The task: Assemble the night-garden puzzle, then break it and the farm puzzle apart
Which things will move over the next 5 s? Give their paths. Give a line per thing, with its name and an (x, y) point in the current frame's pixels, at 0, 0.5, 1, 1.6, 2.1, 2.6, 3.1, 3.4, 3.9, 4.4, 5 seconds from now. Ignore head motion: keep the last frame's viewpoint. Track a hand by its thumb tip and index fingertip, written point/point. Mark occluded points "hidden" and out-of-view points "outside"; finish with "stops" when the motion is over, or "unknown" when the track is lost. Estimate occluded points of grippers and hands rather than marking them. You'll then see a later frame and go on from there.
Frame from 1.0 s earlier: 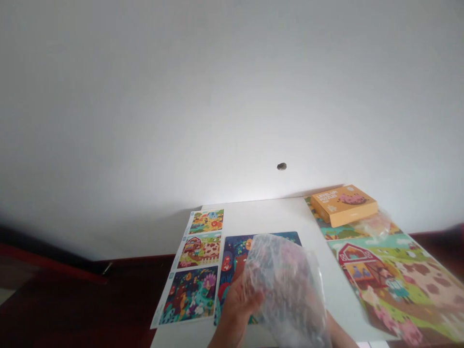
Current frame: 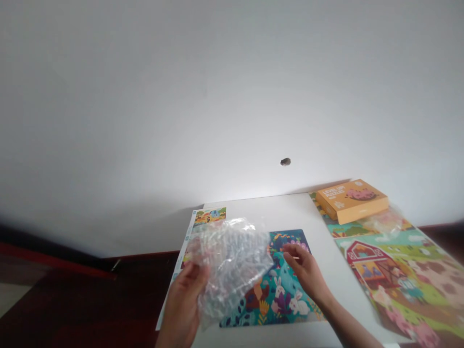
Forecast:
clear plastic bag: (231, 266) (217, 256) (243, 250) (250, 218) stops
bunch of night-garden puzzle pieces: (296, 239) (296, 239) (296, 239) (296, 239) (296, 239) (300, 240) (301, 239) (299, 240) (298, 239) (298, 241) (290, 246)
left hand: (208, 267)/(205, 255) (229, 253)/(228, 236) (241, 269)/(254, 256) (247, 282)/(252, 262) (258, 309)/(263, 283) (268, 286)/(271, 261) (268, 286)/(271, 261) (284, 285)/(289, 260) (308, 289)/(310, 260) (303, 277)/(299, 254) (294, 248)/(293, 245)
right hand: (287, 255)/(286, 250) (249, 260)/(245, 256) (226, 250)/(226, 223) (271, 239)/(257, 232) (300, 257)/(296, 241) (295, 242)/(294, 232) (296, 236)/(289, 228) (294, 237)/(289, 233) (294, 231)/(290, 233) (297, 231)/(292, 234) (295, 244)/(290, 243)

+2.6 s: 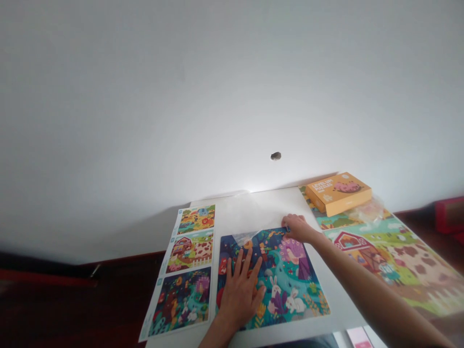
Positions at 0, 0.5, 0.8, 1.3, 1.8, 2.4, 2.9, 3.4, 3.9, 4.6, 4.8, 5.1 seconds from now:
bunch of night-garden puzzle pieces: (290, 235) (290, 234) (288, 235) (288, 235) (288, 238) (279, 244) (274, 249) (274, 252) (274, 254) (272, 254) stops
left hand: (259, 284)/(262, 259) (259, 284)/(262, 259) (276, 282)/(279, 257) (298, 283)/(300, 255) (294, 272)/(290, 250) (284, 244)/(284, 241) (275, 254)/(272, 248) (272, 256)/(266, 240) (271, 255)/(268, 242) (270, 254)/(269, 243) stops
right hand: (285, 237)/(284, 227) (286, 231)/(280, 223) (284, 232)/(279, 228) (284, 226)/(280, 228) (287, 227)/(282, 230) (286, 240)/(280, 240) (293, 253)/(291, 233) (291, 251)/(290, 243) (290, 247)/(289, 247) (288, 245)/(285, 241) (287, 252)/(285, 253) (291, 248)/(291, 250)

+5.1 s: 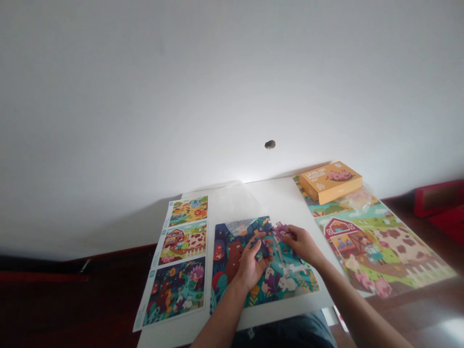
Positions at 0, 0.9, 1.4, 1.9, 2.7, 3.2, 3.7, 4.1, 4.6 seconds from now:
bunch of night-garden puzzle pieces: (264, 245) (263, 245) (262, 242) (261, 244) (263, 248) (257, 255) stops
left hand: (262, 240)/(264, 234) (270, 248)/(268, 238) (269, 248)/(264, 232) (266, 247)/(264, 232) (270, 255)/(267, 241) (259, 247)/(258, 233) stops
right hand: (284, 236)/(284, 237) (276, 226)/(277, 234) (271, 229)/(269, 237) (279, 251)/(284, 252) (284, 246)/(283, 248) (305, 285)/(301, 263) (309, 286)/(308, 275) (307, 289)/(300, 272) (305, 284)/(303, 275)

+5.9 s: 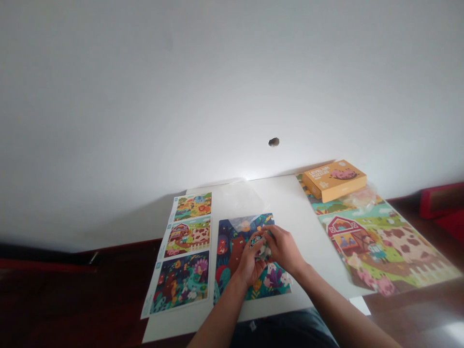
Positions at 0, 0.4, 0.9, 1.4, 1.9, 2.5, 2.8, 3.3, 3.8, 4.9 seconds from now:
left hand: (262, 241)/(262, 232) (260, 243)/(256, 229) (254, 244)/(254, 233) (254, 244)/(255, 233) (255, 243)/(256, 237) (251, 236)/(254, 229) (255, 241)/(252, 227) (250, 237)/(251, 226) (252, 244)/(251, 230) (253, 246)/(251, 229)
right hand: (267, 235)/(260, 231) (269, 231)/(265, 217) (262, 227)/(263, 216) (264, 219)/(264, 217) (265, 223)/(267, 226) (257, 245)/(248, 231) (265, 227)/(263, 216) (268, 219)/(270, 225) (273, 262)/(274, 235) (274, 264)/(272, 253)

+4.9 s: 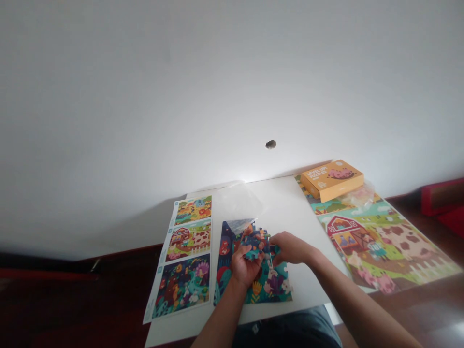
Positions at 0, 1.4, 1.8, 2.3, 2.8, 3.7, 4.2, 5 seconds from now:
left hand: (252, 247)/(250, 231) (251, 242)/(254, 231) (254, 243)/(250, 229) (255, 244)/(250, 229) (256, 245)/(251, 228) (246, 246)/(244, 228) (244, 246)/(246, 231) (238, 248)/(241, 228)
right hand: (275, 265)/(272, 254) (263, 228)/(268, 225) (261, 232)/(266, 229) (265, 227)/(265, 232) (258, 236)/(251, 233) (263, 242)/(261, 234) (265, 230)/(262, 233) (263, 224)/(262, 229)

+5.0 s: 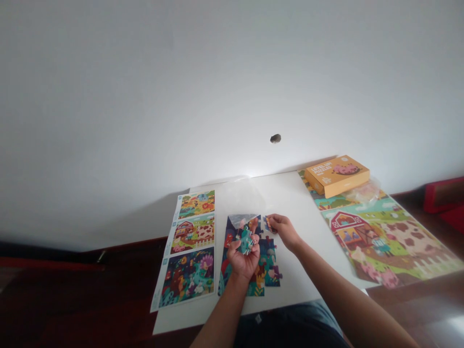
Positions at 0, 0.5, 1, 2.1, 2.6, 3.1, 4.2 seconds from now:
clear plastic bag: (244, 200) (244, 200) (244, 200) (244, 200) (244, 200) (244, 200) (260, 205)
bunch of night-garden puzzle pieces: (247, 240) (254, 238) (242, 243) (243, 242) (243, 242) (251, 244) (272, 231)
left hand: (242, 241)/(245, 223) (256, 237)/(250, 223) (247, 242)/(238, 229) (247, 244)/(241, 229) (248, 242)/(242, 229) (256, 248)/(249, 233) (252, 220)/(257, 214)
right hand: (267, 219)/(265, 223) (264, 228)/(263, 225) (269, 253)/(268, 240) (271, 279)/(271, 257) (272, 263)/(269, 253) (262, 242)/(260, 236) (274, 226)/(267, 222)

